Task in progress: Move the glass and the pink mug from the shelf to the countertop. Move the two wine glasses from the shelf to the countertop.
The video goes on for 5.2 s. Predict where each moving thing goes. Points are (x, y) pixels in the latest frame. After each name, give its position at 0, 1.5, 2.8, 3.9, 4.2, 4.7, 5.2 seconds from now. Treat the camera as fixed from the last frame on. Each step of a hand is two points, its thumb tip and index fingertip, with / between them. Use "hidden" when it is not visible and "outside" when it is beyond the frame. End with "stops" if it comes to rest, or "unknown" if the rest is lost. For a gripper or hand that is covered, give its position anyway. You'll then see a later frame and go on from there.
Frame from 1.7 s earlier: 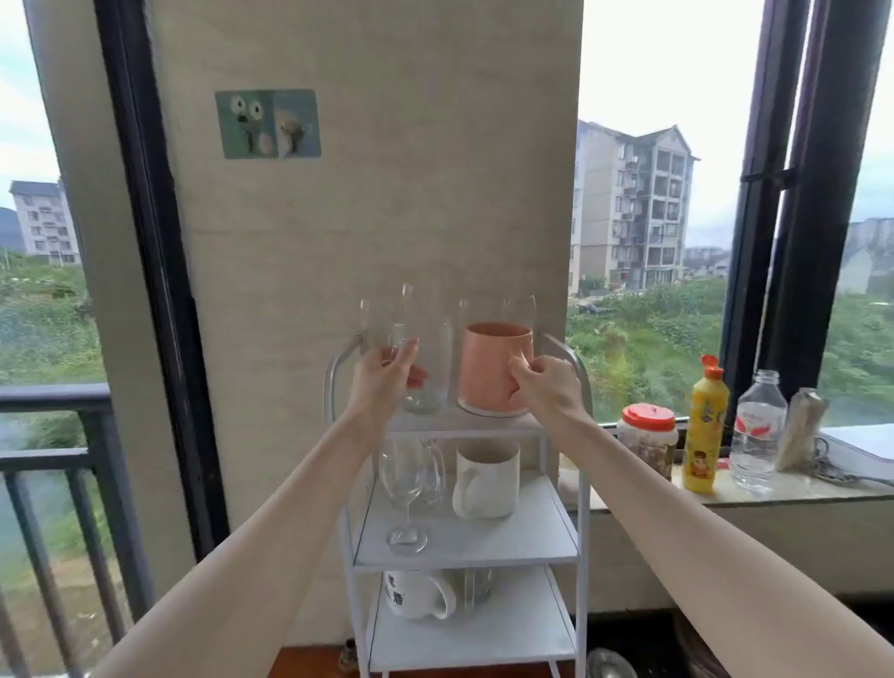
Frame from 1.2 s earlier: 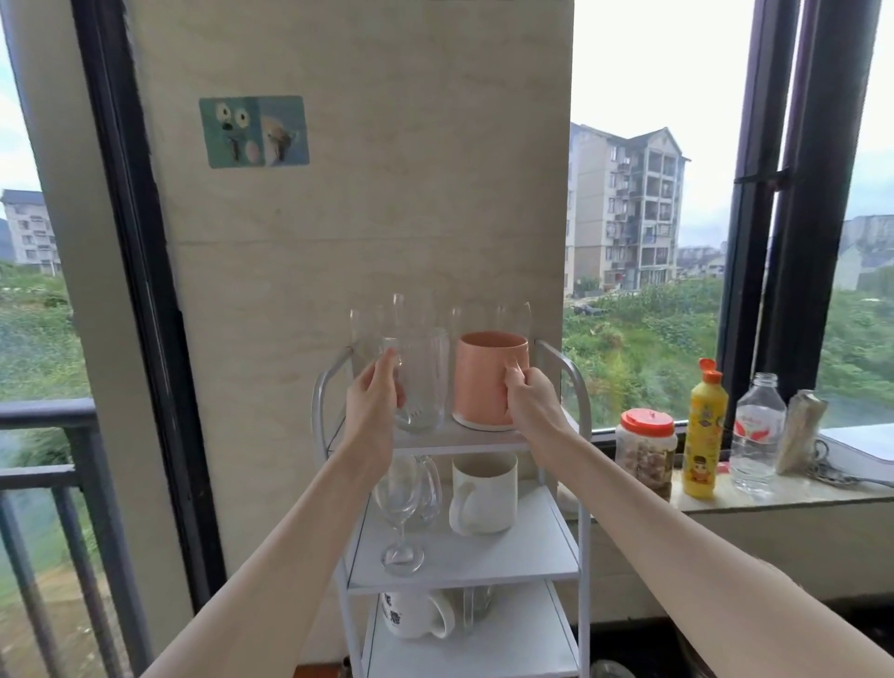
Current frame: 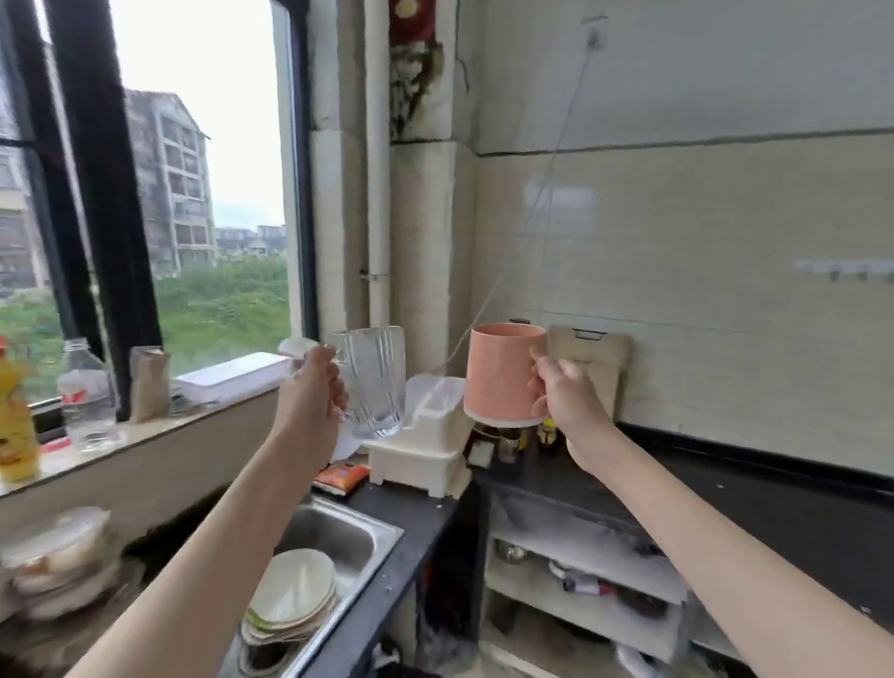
ribbed clear glass mug: (370, 380) (722, 423) (704, 457) (705, 459) (705, 459) hidden hidden
pink mug: (506, 375) (796, 421) (739, 460) (736, 470) (736, 470) hidden hidden
left hand: (336, 352)/(322, 369) (730, 392)/(731, 407) (699, 446)/(713, 447) (708, 405)/(701, 392) (691, 377)/(682, 359) (650, 378)/(636, 340) outside/(586, 644)
right hand: (538, 346)/(531, 376) (818, 403)/(816, 413) (749, 450)/(745, 456) (747, 407)/(745, 394) (723, 375)/(713, 356) (661, 373)/(642, 335) (611, 572)/(556, 458)

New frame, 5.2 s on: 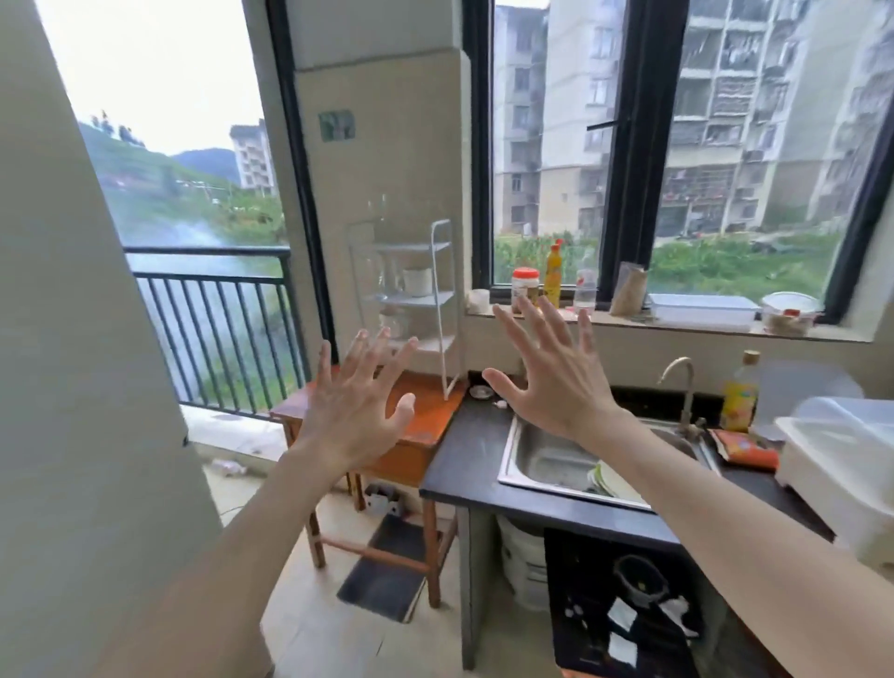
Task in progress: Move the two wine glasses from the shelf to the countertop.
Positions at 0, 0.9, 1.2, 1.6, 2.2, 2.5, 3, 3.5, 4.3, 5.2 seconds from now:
large wine glass: hidden (393, 217) (393, 217) (393, 217) (393, 217) (393, 217) (385, 208) (384, 221) (549, 324) hidden
small wine glass: hidden (414, 221) (414, 221) (414, 221) (414, 221) (414, 221) (410, 215) (410, 211) (600, 342) hidden
left hand: (411, 392)/(412, 330) (329, 287)/(327, 261) (337, 264)/(337, 242) (362, 235)/(362, 215) (395, 204)/(381, 185) (398, 201)/(380, 186) (390, 193)/(374, 179) (381, 200)/(379, 196) (545, 285)/(556, 278) unknown
right hand: (483, 370)/(496, 299) (370, 277)/(376, 246) (369, 255)/(378, 229) (382, 231)/(391, 212) (407, 214)/(419, 222) (405, 213)/(414, 223) (401, 208)/(415, 212) (399, 202)/(416, 201) (558, 312)/(614, 300) unknown

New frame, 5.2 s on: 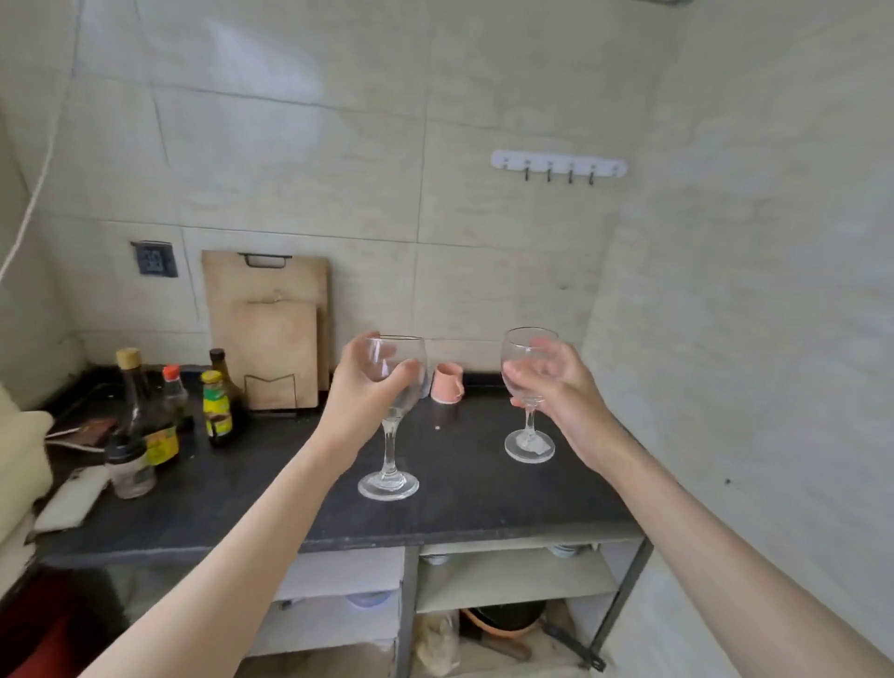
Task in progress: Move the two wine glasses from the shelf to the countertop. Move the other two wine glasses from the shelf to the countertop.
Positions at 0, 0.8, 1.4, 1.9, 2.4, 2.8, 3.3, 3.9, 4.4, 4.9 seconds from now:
large wine glass: (393, 410) (492, 352) (483, 374) (480, 378) (479, 379) (479, 379) (479, 379) hidden hidden hidden
small wine glass: (529, 390) (548, 342) (508, 379) (500, 386) (498, 391) (498, 391) (498, 391) hidden hidden hidden
left hand: (416, 361)/(396, 342) (512, 326)/(492, 313) (495, 362)/(479, 347) (491, 366)/(476, 351) (493, 358)/(473, 340) (482, 285)/(476, 261) (434, 259)/(423, 221) outside unknown
right hand: (503, 366)/(522, 342) (539, 321)/(547, 317) (504, 365)/(509, 356) (494, 372)/(499, 363) (499, 366)/(514, 356) (503, 289)/(511, 265) (451, 264)/(446, 223) (122, 466)/(60, 287) unknown

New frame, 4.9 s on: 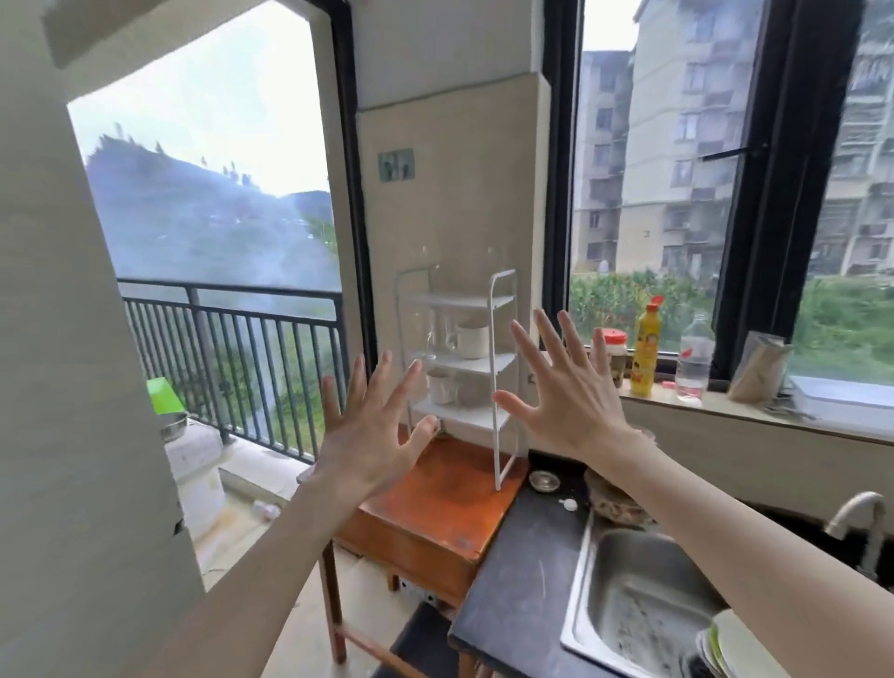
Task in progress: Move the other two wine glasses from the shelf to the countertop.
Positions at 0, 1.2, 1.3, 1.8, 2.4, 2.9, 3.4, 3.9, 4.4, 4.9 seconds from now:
small wine glass: hidden (424, 265) (424, 265) (424, 265) (428, 259) (445, 306) (623, 447) hidden hidden hidden
small wine glass: hidden (498, 273) (498, 273) (498, 273) (470, 253) (505, 323) (797, 590) hidden hidden hidden
left hand: (431, 414)/(417, 355) (417, 269)/(407, 246) (423, 262)/(412, 239) (448, 252)/(436, 240) (436, 239)/(434, 232) (460, 285)/(463, 273) (679, 425)/(694, 399) unknown
right hand: (491, 389)/(514, 312) (461, 257)/(476, 230) (470, 250)/(485, 229) (479, 250)/(501, 242) (460, 230)/(474, 224) (490, 289)/(514, 277) (784, 479)/(868, 481) unknown

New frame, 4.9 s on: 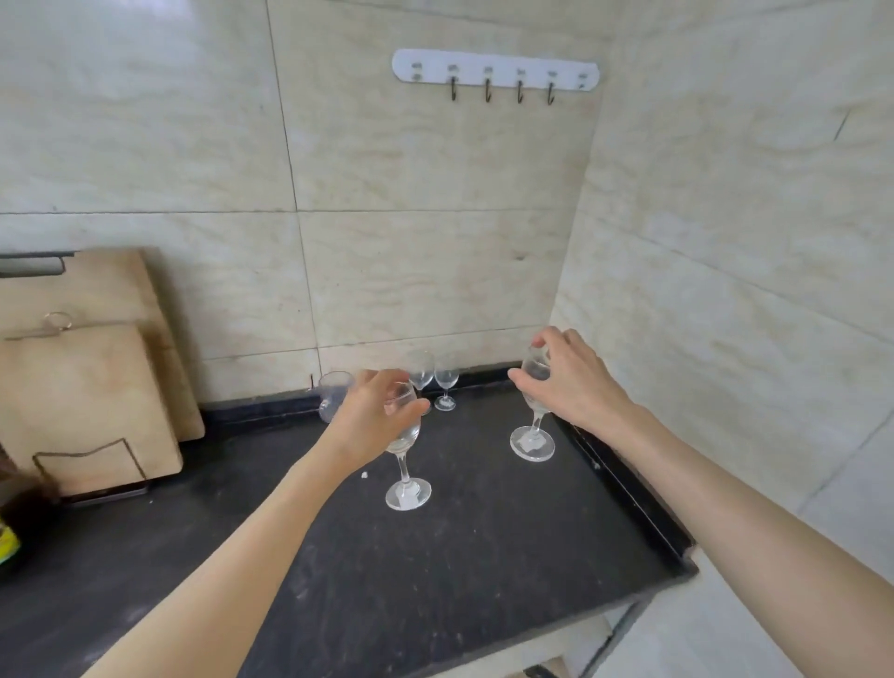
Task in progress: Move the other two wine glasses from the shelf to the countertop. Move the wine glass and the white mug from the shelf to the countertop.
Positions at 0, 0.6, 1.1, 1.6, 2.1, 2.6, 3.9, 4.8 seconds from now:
small wine glass: (402, 442) (472, 381) stops
small wine glass: (536, 401) (523, 378) (507, 384) stops
left hand: (423, 401)/(415, 386) (496, 367)/(480, 349) (496, 372)/(482, 355) (498, 374)/(482, 353) (456, 288)/(442, 258) (51, 327)/outside unknown
right hand: (510, 366)/(531, 344) (509, 364)/(517, 346) (498, 375)/(504, 359) (497, 371)/(501, 349) (488, 287)/(489, 259) (168, 312)/(133, 195) unknown

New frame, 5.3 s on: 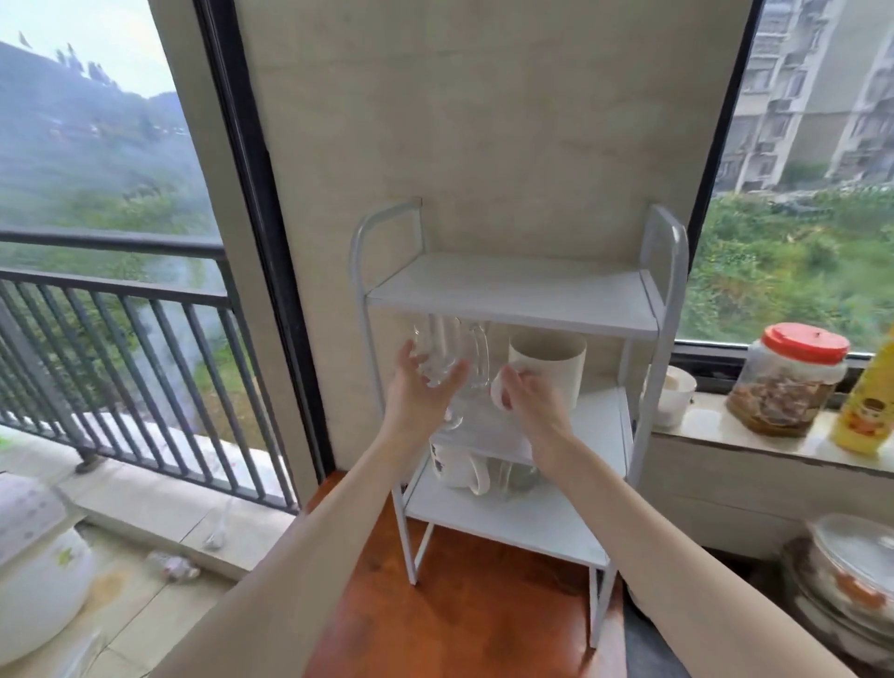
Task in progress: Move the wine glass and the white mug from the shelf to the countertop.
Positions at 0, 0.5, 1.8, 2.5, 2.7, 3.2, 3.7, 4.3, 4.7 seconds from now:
small wine glass: (440, 369) (432, 391) hidden hidden hidden hidden hidden hidden hidden
left hand: (467, 358)/(409, 335) (467, 361)/(429, 348) unknown
right hand: (505, 374)/(502, 399) (541, 385)/(522, 403) unknown

